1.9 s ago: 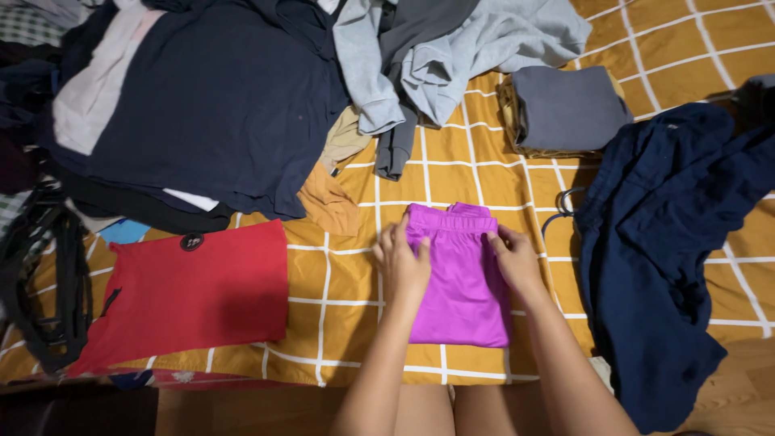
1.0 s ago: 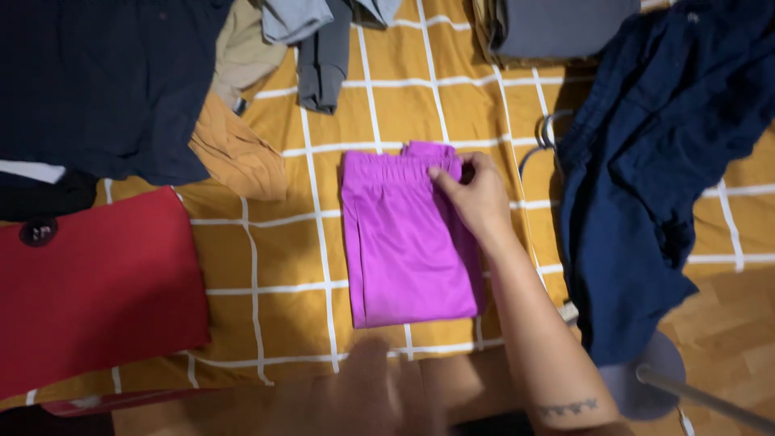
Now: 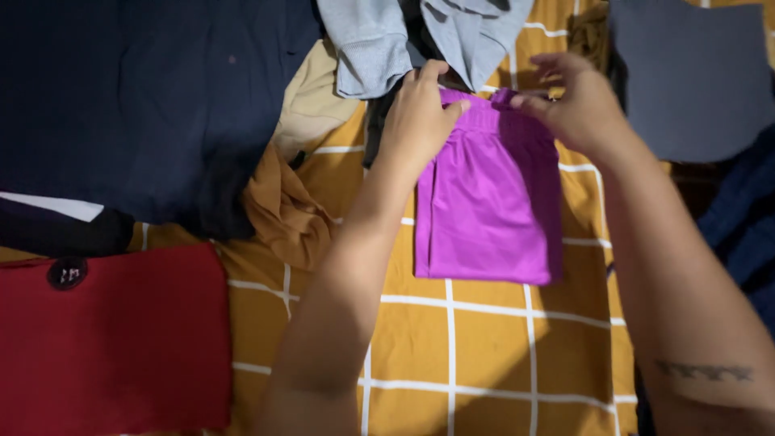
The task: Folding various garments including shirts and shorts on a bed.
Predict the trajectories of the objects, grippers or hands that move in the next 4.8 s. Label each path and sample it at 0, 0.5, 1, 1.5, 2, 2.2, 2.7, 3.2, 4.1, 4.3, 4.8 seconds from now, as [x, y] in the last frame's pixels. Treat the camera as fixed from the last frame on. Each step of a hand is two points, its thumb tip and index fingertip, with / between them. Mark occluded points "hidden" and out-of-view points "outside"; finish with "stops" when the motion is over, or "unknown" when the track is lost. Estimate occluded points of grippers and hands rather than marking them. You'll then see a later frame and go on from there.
purple shorts: [488, 191] [492, 198] [492, 198] [492, 198] [492, 198] [492, 198] [492, 198] [490, 236] [467, 93] [458, 110] [501, 103]
light gray sweatshirt: [466, 34] [489, 1] outside outside outside stops
dark gray long-sleeved garment: [385, 115] [385, 115] [405, 63] outside [435, 3] outside outside outside stops
beige garment: [312, 103] [312, 103] [312, 103] [312, 103] [318, 138] [307, 120] [306, 125] [321, 135] stops
left hand: [465, 109]/[443, 70] [425, 97]/[398, 56] [424, 101]/[404, 60] [407, 99]/[390, 65] [393, 48]/outside [401, 29]/outside [378, 61]/[374, 26] [429, 164]/[393, 146] [428, 35]/[411, 30] [443, 48]/[418, 9] [513, 200]/[501, 145]
right hand: [517, 102]/[535, 63] [481, 9]/[476, 2] outside outside [472, 88]/[464, 58] [435, 85]/[435, 39] [415, 46]/[416, 25] [530, 178]/[546, 159] [495, 27]/[510, 20] [471, 50]/[503, 6] [547, 192]/[570, 147]

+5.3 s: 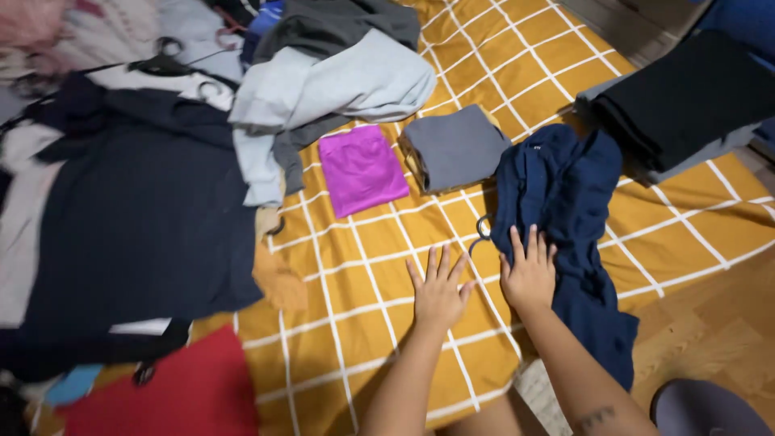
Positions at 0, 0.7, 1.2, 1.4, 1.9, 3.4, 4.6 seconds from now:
navy blue shorts: [569, 230] [540, 261] [419, 351] [396, 350] [400, 352] [404, 360] outside
black clothes hanger: [484, 226] [484, 226] [342, 336] [320, 344] [331, 324] [331, 311] [345, 374]
left hand: [471, 287]/[462, 258] [459, 357]/[446, 323] [409, 378]/[367, 344] [377, 367]/[337, 356] [364, 351]/[340, 347] [380, 353]/[382, 334] [310, 408]/[222, 388]
right hand: [501, 258]/[514, 229] [506, 306]/[502, 290] [431, 332]/[408, 347] [383, 369]/[386, 322] [420, 358]/[426, 350] [423, 376]/[415, 352] [394, 368]/[380, 349]

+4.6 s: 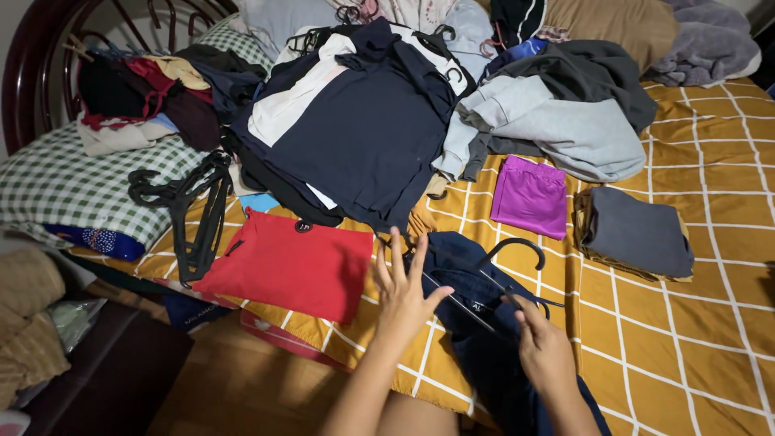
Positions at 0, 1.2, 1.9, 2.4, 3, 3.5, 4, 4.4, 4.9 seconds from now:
navy blue shorts: [496, 339] [496, 339] [496, 339] [496, 339] [513, 334] [667, 343] [567, 360] [550, 339] [550, 339]
black clothes hanger: [478, 291] [227, 256] [140, 208] hidden hidden hidden hidden hidden hidden
left hand: [454, 288]/[417, 233] [203, 313]/[200, 316] [174, 259]/[130, 257] [367, 260]/[358, 240] [429, 246]/[431, 233] [419, 227]/[466, 188] [482, 215]/[455, 191] [493, 305]/[486, 269] [473, 288]/[461, 270]
right hand: [517, 313]/[511, 296] [297, 289]/[287, 242] [216, 266]/[206, 215] [447, 289]/[450, 261] [523, 364]/[515, 344] outside [667, 289]/[699, 277] [527, 333]/[549, 308] [534, 331]/[555, 305]

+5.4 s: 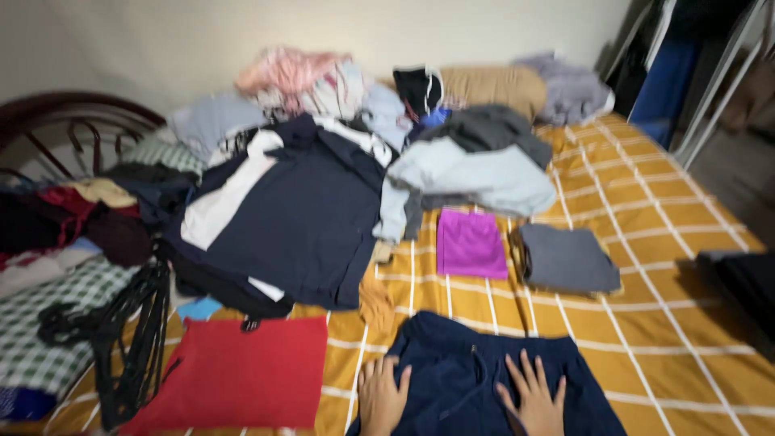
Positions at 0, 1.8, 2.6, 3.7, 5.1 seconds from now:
navy blue shorts: [472, 381] [545, 398] [489, 384] [497, 410] [502, 417]
left hand: [409, 366]/[396, 361] [325, 267]/[300, 254] [456, 344]/[423, 319] [423, 418]/[404, 413] [394, 373]/[377, 375]

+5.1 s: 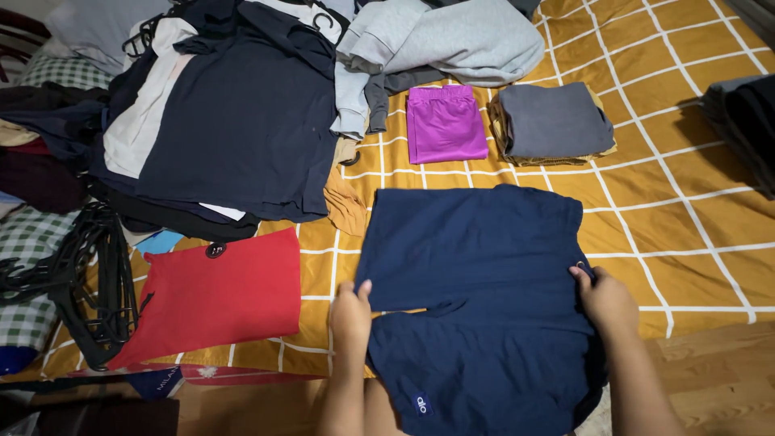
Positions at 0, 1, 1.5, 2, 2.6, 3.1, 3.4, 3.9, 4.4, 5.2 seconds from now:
navy blue shorts: [478, 303] [481, 305] [498, 312] [474, 313] [478, 315] [484, 313] [477, 317] stops
left hand: [367, 281]/[351, 284] [378, 197]/[372, 195] [360, 229]/[362, 209] [380, 253]/[346, 237] [357, 285]/[341, 290] [364, 304]/[357, 305] [416, 264]/[404, 242] [471, 248]/[457, 220] [438, 244]/[431, 217] [448, 282]/[439, 252]
right hand: [574, 268]/[591, 279] [576, 245]/[581, 236] [653, 252]/[662, 233] [576, 257]/[588, 274] [498, 287]/[506, 267] [441, 361]/[453, 351] [487, 257]/[484, 256] [484, 254]/[494, 222] [472, 262]/[478, 227] [479, 285]/[485, 256]

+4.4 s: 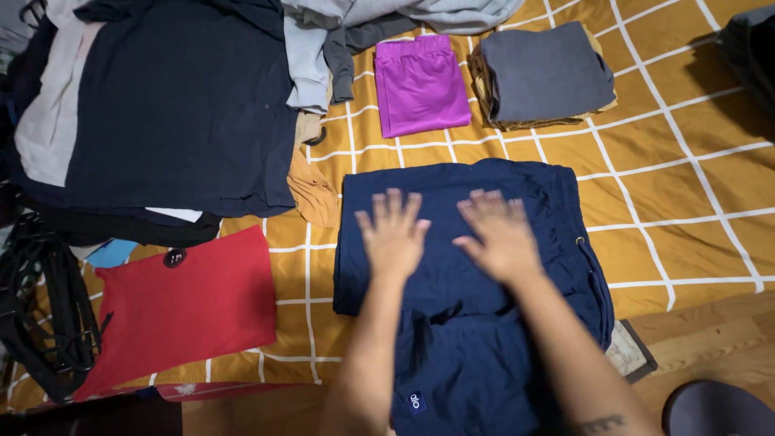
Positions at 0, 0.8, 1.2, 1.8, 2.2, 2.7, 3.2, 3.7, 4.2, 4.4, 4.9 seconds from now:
navy blue shorts: [466, 291] [466, 291] [466, 291] [484, 288] [480, 289] [482, 286] [469, 286] stops
left hand: [423, 226]/[412, 197] [436, 269]/[424, 236] [455, 213]/[434, 187] [484, 208]/[458, 174] [488, 210]/[462, 172] [487, 210]/[462, 171] [484, 212]/[463, 177] [431, 224]/[413, 197] [435, 234]/[428, 205] [386, 241]/[370, 216] [352, 225]/[343, 231]
right hand: [461, 245]/[465, 205] [471, 269]/[475, 237] [472, 217]/[487, 181] [475, 188]/[496, 179] [492, 183]/[507, 166] [468, 171]/[489, 168] [474, 182]/[485, 150] [459, 242]/[459, 211] [447, 243]/[447, 212] [490, 238]/[501, 203] [561, 194]/[572, 192]

